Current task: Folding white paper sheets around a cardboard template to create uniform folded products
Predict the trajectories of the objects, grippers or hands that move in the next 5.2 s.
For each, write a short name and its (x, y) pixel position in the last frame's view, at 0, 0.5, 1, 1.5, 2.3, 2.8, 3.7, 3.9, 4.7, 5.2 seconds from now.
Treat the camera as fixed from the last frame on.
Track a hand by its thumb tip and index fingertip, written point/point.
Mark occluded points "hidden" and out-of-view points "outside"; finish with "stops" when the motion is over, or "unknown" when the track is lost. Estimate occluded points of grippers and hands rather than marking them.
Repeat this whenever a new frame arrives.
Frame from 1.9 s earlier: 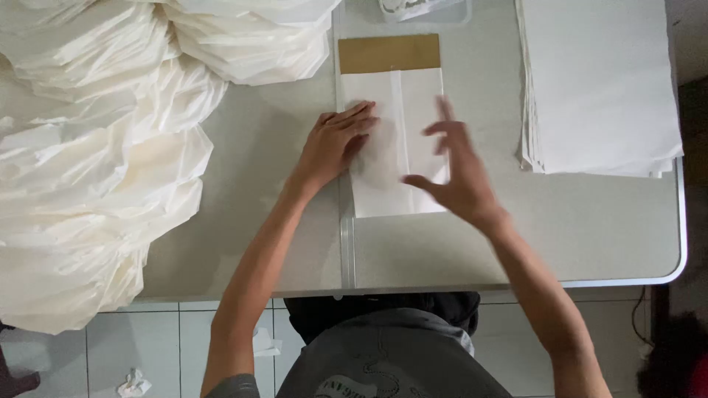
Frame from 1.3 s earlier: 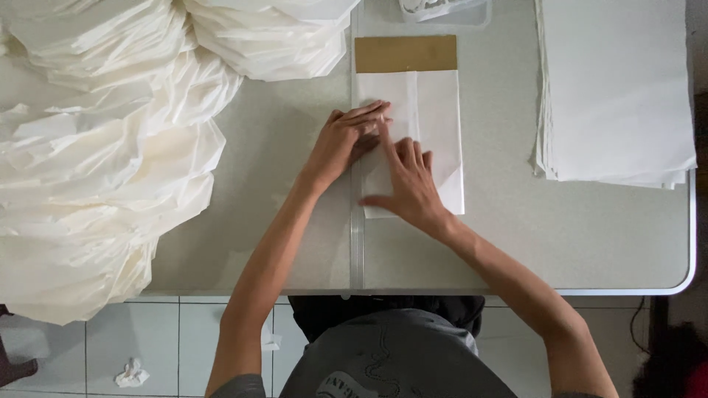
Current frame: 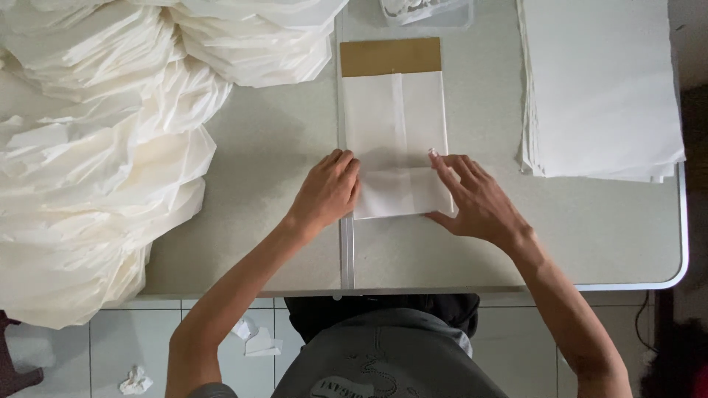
white paper sheet: (397, 145) (394, 144) (390, 142) (395, 137) (398, 134) (400, 136) (400, 128) stops
brown cardboard template: (391, 56) (391, 56) (391, 56) (391, 56) (403, 46) stops
left hand: (355, 177)/(354, 173) (353, 168)/(352, 168) (360, 169)/(351, 168) (364, 168)/(349, 163) (403, 148)/(405, 143) (413, 168)/(407, 157) (374, 151)/(364, 125) (381, 144)/(371, 117) (377, 146)/(368, 128) (405, 116)/(384, 113)
right hand: (429, 218)/(428, 151) (423, 183)/(416, 116) (415, 161)/(430, 85) (455, 162)/(448, 100) (457, 159)/(448, 106) (438, 170)/(437, 112) (424, 147)/(443, 93) (418, 140)/(436, 77) (425, 156)/(424, 87) (402, 119)/(422, 67)

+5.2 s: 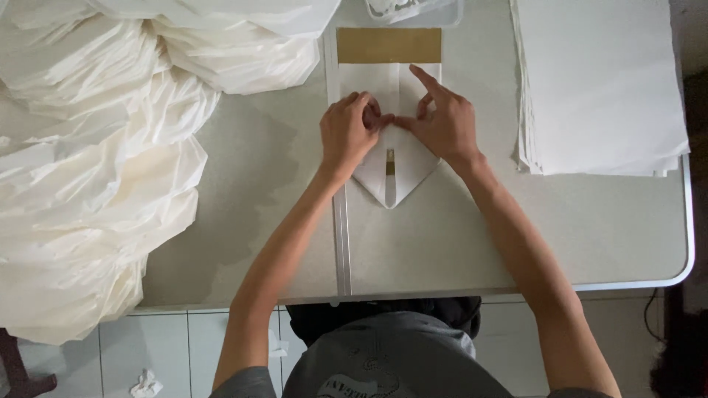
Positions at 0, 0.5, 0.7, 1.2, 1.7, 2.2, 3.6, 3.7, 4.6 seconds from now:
left hand: (396, 119)/(374, 116) (401, 124)/(387, 111) (403, 123)/(389, 107) (400, 121)/(393, 117) stops
right hand: (393, 122)/(412, 68) (399, 115)/(407, 81) (405, 111)/(405, 83) (422, 113)/(409, 117) (416, 114)/(407, 115) (422, 116)/(407, 108) (424, 112)/(405, 107) (423, 112)/(404, 105) (405, 119)/(405, 92)

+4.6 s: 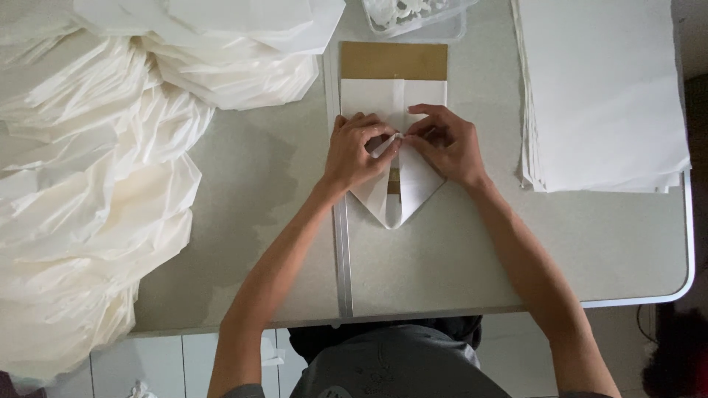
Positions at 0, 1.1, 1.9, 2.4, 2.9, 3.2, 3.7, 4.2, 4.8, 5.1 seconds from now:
left hand: (403, 138)/(396, 138) (395, 139)/(389, 118) (378, 162)/(393, 111) (382, 158)/(385, 134) (381, 155)/(392, 114) (381, 153)/(395, 110) (380, 155)/(405, 123) (374, 156)/(403, 159) (374, 158)/(396, 159) (376, 156)/(403, 153)
right hand: (409, 138)/(410, 110) (408, 147)/(413, 102) (404, 153)/(412, 99) (364, 182)/(364, 108) (363, 189)/(397, 105) (358, 187)/(390, 105) (383, 242)/(400, 156) (397, 188)/(441, 107) (401, 215)/(432, 123) (401, 234)/(425, 141)

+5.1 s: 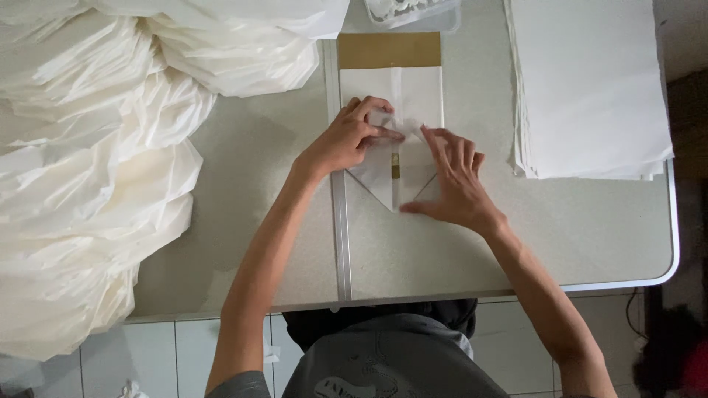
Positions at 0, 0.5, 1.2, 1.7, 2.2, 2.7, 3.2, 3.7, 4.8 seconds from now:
left hand: (375, 141)/(400, 138) (387, 142)/(383, 78) (384, 137)/(380, 133) (381, 138)/(380, 133) (379, 137)/(378, 136) (390, 152)/(381, 139) (389, 162)/(382, 151) (409, 163)/(386, 140) (394, 156)/(382, 152)
right hand: (399, 217)/(422, 126) (411, 148)/(431, 79) (409, 133)/(414, 93) (409, 141)/(407, 104) (409, 141)/(411, 103) (411, 153)/(403, 109) (415, 154)/(400, 120) (435, 136)/(413, 106) (404, 148)/(400, 118)

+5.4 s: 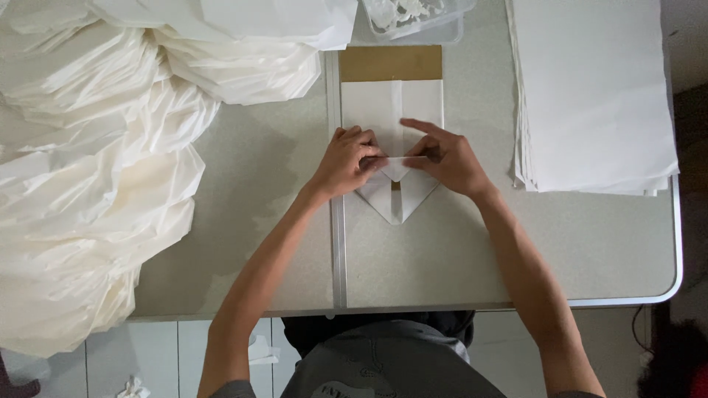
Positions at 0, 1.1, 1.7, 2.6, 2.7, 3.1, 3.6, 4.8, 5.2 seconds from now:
left hand: (386, 166)/(381, 164) (380, 156)/(394, 135) (383, 157)/(377, 163) (382, 159)/(378, 161) (375, 150)/(380, 157) (385, 156)/(391, 146) (375, 158)/(388, 133) (381, 154)/(386, 140) (375, 154)/(384, 134)
right hand: (404, 165)/(401, 122) (416, 154)/(401, 131) (414, 159)/(401, 123) (422, 158)/(404, 121) (422, 156)/(403, 123) (412, 167)/(401, 125) (406, 167)/(401, 121) (422, 129)/(417, 107) (373, 52)/outside

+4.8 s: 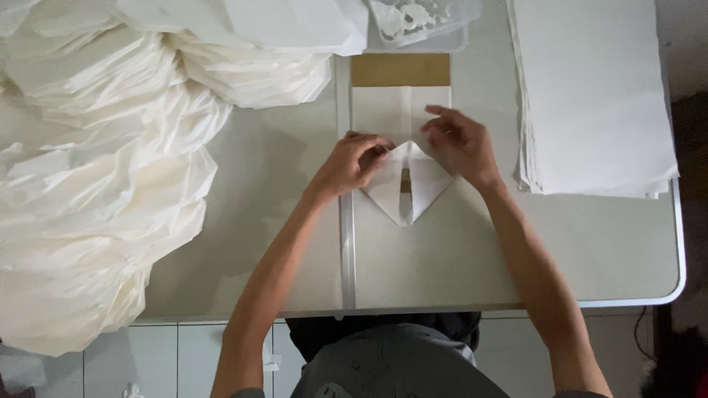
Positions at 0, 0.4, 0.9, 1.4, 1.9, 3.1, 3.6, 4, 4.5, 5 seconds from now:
left hand: (390, 156)/(394, 143) (384, 157)/(393, 137) (382, 154)/(401, 140) (386, 154)/(397, 132) (385, 156)/(397, 126) (390, 169)/(396, 157) (400, 170)/(399, 157) (398, 181)/(395, 161) (409, 183)/(393, 163) (394, 162)/(383, 167)
right hand: (430, 132)/(425, 111) (383, 59)/(399, 8) (408, 35)/(410, 4) (406, 159)/(395, 150) (433, 145)/(415, 145) (424, 171)/(419, 130) (445, 166)/(419, 141) (414, 170)/(430, 113) (412, 173)/(431, 109) (412, 173)/(427, 114)

